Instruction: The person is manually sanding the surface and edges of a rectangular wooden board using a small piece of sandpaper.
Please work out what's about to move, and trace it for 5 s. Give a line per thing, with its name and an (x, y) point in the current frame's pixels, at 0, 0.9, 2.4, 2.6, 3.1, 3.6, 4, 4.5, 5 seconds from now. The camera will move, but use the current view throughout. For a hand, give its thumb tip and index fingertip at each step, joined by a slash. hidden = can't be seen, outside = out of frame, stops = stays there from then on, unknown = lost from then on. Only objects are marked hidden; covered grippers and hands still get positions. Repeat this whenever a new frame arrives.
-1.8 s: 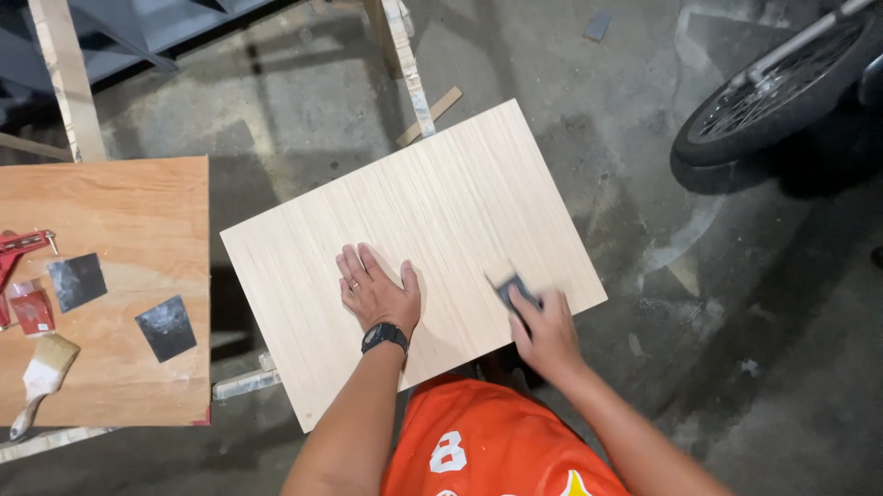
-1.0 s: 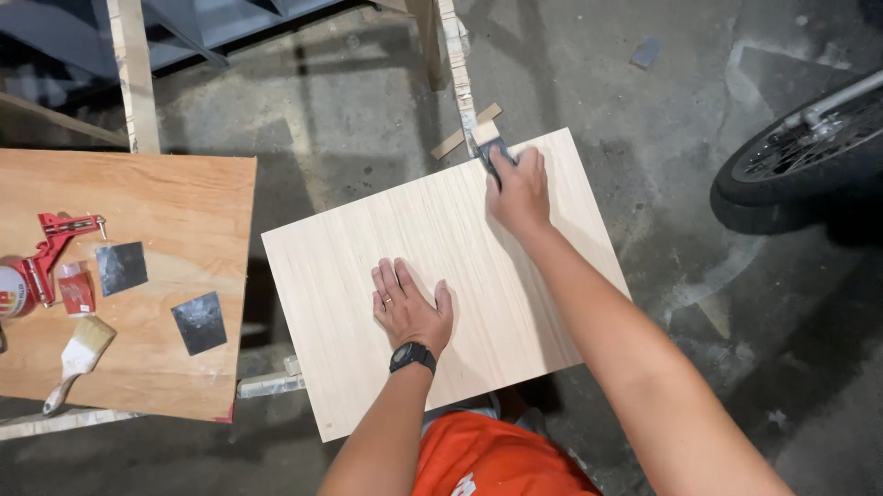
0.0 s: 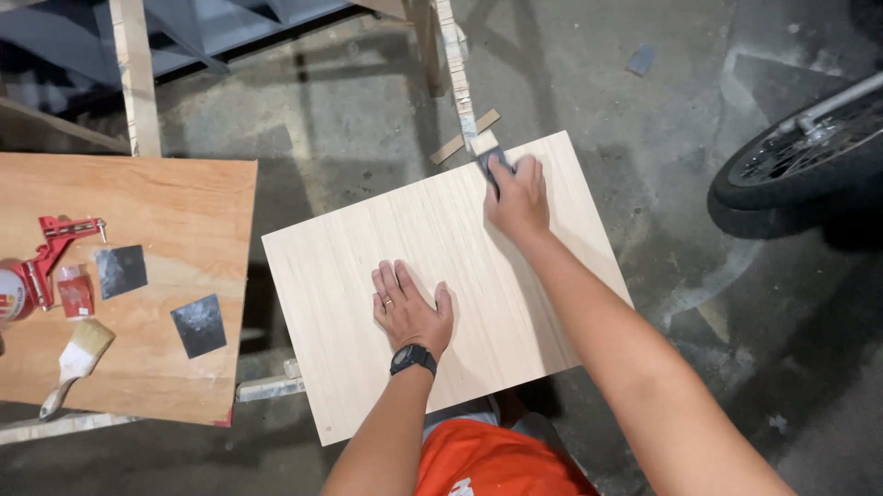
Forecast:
wooden sanding block wrapped in dark sandpaper: (501, 174) (555, 315) (502, 175) (496, 154) (569, 357) (515, 143) (594, 353) (534, 152) (587, 302)
right hand: (491, 187)/(491, 163) (543, 328)/(543, 303) (494, 191)/(493, 168) (488, 171)/(487, 144) (560, 372)/(558, 346) (505, 158)/(506, 133) (585, 369)/(587, 342) (524, 169)/(526, 145) (580, 315)/(581, 288)

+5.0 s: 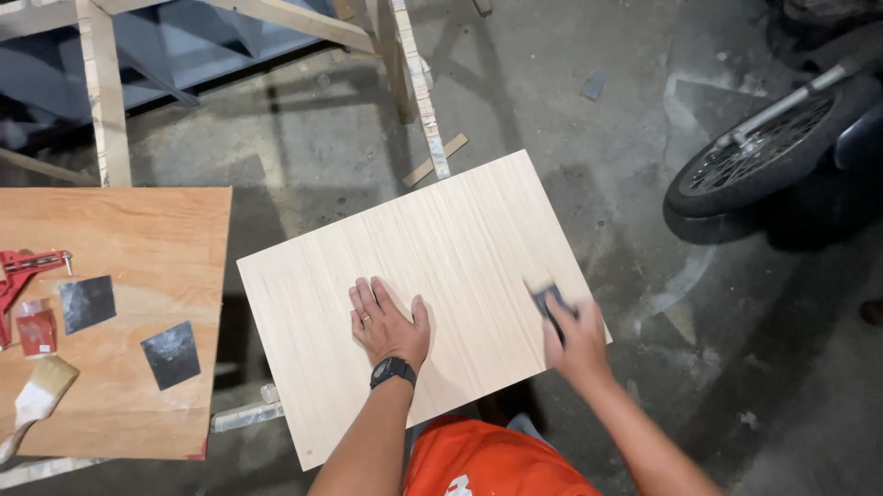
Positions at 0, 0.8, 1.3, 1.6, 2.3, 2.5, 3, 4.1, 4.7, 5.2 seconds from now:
wooden sanding block wrapped in dark sandpaper: (555, 310) (514, 159) (631, 381) (644, 397) (669, 420) (657, 397) (615, 355) (554, 367) (533, 367) (523, 356)
left hand: (419, 302)/(375, 279) (417, 305)/(372, 282) (414, 299)/(370, 279) (411, 300)/(370, 280) (558, 377)/(559, 333) (537, 371)/(531, 333) (462, 346)/(435, 311) (358, 356)/(335, 330) (347, 341)/(326, 316) (351, 342)/(324, 315)
right hand: (549, 322)/(548, 297) (503, 173)/(505, 149) (617, 387)/(629, 364) (640, 393)/(658, 373) (690, 412)/(676, 398) (674, 387)/(666, 383) (627, 339)/(621, 332) (544, 372)/(550, 341) (530, 379)/(521, 357) (515, 363)/(511, 345)

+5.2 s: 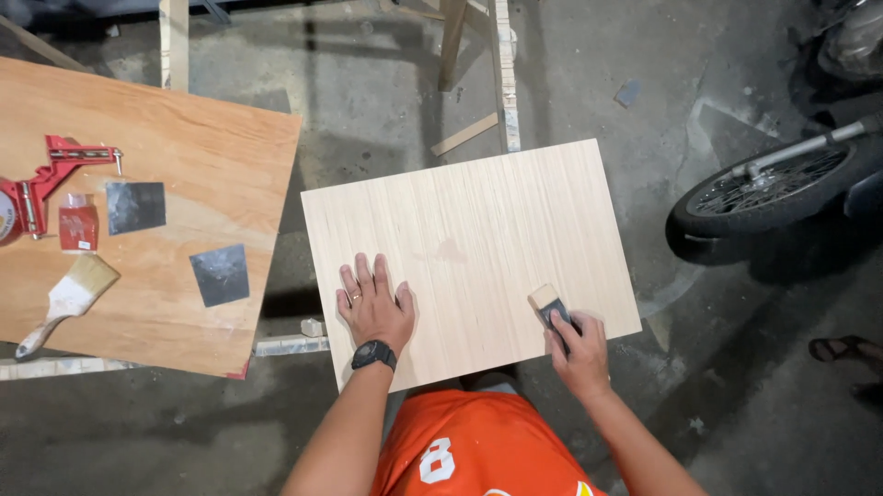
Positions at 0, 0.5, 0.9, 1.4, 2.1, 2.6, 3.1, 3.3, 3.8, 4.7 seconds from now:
wooden sanding block wrapped in dark sandpaper: (561, 327) (535, 208) (563, 346) (525, 180) (569, 344) (521, 150) (545, 296) (526, 229) (529, 236) (561, 337)
right hand: (552, 332)/(551, 315) (525, 213)/(528, 197) (549, 353)/(553, 335) (517, 187)/(520, 172) (558, 349)/(561, 331) (512, 155)/(514, 139) (534, 303)/(538, 287) (517, 233)/(517, 217) (519, 242)/(522, 224) (549, 344)/(556, 325)

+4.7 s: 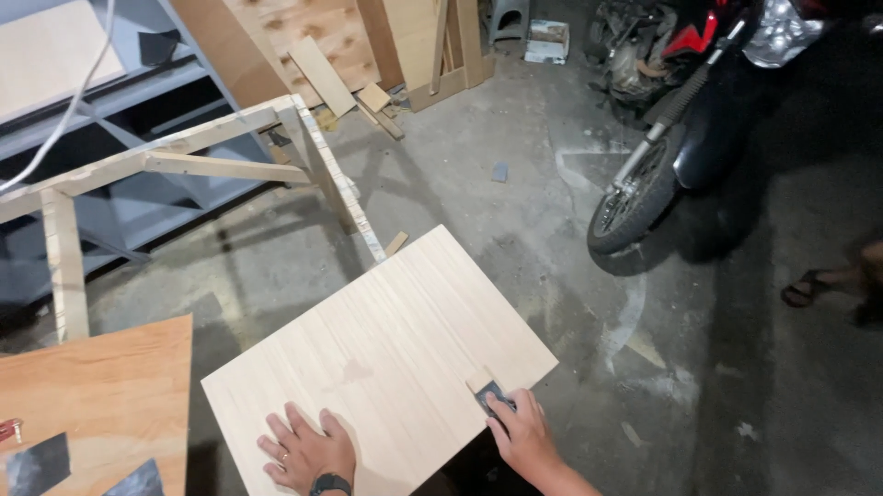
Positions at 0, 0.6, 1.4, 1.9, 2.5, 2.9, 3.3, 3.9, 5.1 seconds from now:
wooden sanding block wrapped in dark sandpaper: (498, 408) (440, 340) (487, 415) (392, 269) (446, 355) (393, 260) (468, 374) (406, 286) (478, 377)
right hand: (490, 420)/(487, 398) (433, 351)/(429, 335) (480, 428)/(474, 406) (387, 275)/(383, 264) (441, 366)/(436, 349) (387, 267)/(383, 254) (461, 382)/(455, 363) (402, 295)/(397, 281) (475, 388)/(470, 371)

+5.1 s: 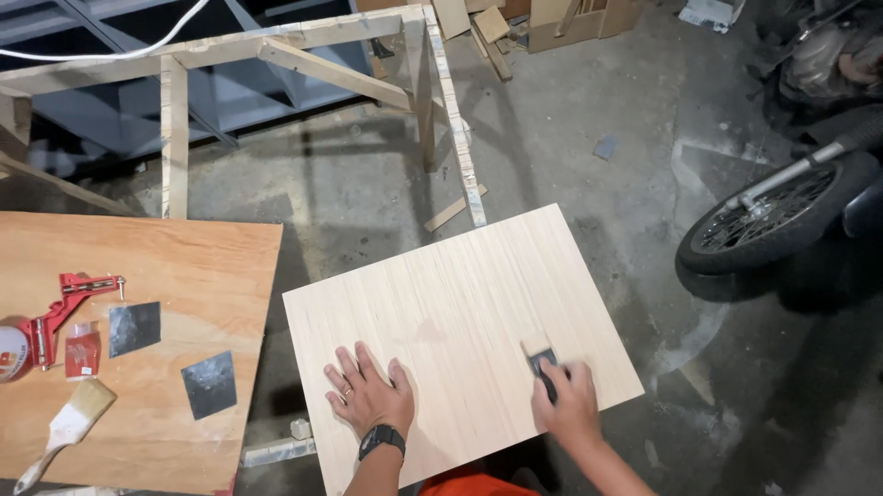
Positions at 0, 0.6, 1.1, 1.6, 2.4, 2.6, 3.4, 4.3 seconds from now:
wooden sanding block wrapped in dark sandpaper: (549, 373) (534, 305) (506, 282) (543, 386) (497, 289) (562, 440) stops
left hand: (393, 365)/(357, 346) (393, 366)/(357, 345) (394, 368)/(358, 348) (395, 366)/(357, 346) (393, 366)/(356, 346) (398, 362)/(363, 340) (432, 359)/(382, 340) (432, 357)/(382, 339)
right hand: (542, 383)/(543, 365) (527, 314)/(527, 296) (497, 288)/(497, 273) (535, 396)/(534, 377) (494, 297)/(489, 283) (557, 453)/(546, 434) (559, 442)/(555, 424) (557, 447)/(554, 429)

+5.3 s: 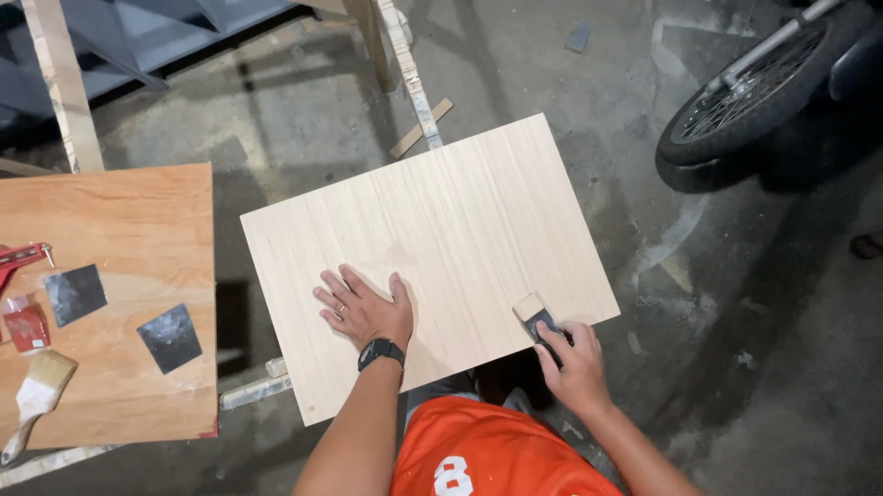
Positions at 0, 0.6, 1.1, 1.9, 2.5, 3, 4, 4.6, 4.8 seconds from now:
wooden sanding block wrapped in dark sandpaper: (549, 335) (492, 151) (550, 308) (574, 318) (515, 126) (594, 315) (602, 295) (536, 115) (552, 147)
right hand: (541, 347)/(540, 326) (482, 161)/(483, 146) (539, 315)/(541, 299) (563, 325)/(564, 309) (503, 134)/(507, 118) (580, 325)/(585, 308) (587, 301)/(593, 280) (524, 124)/(528, 110) (539, 154)/(544, 138)

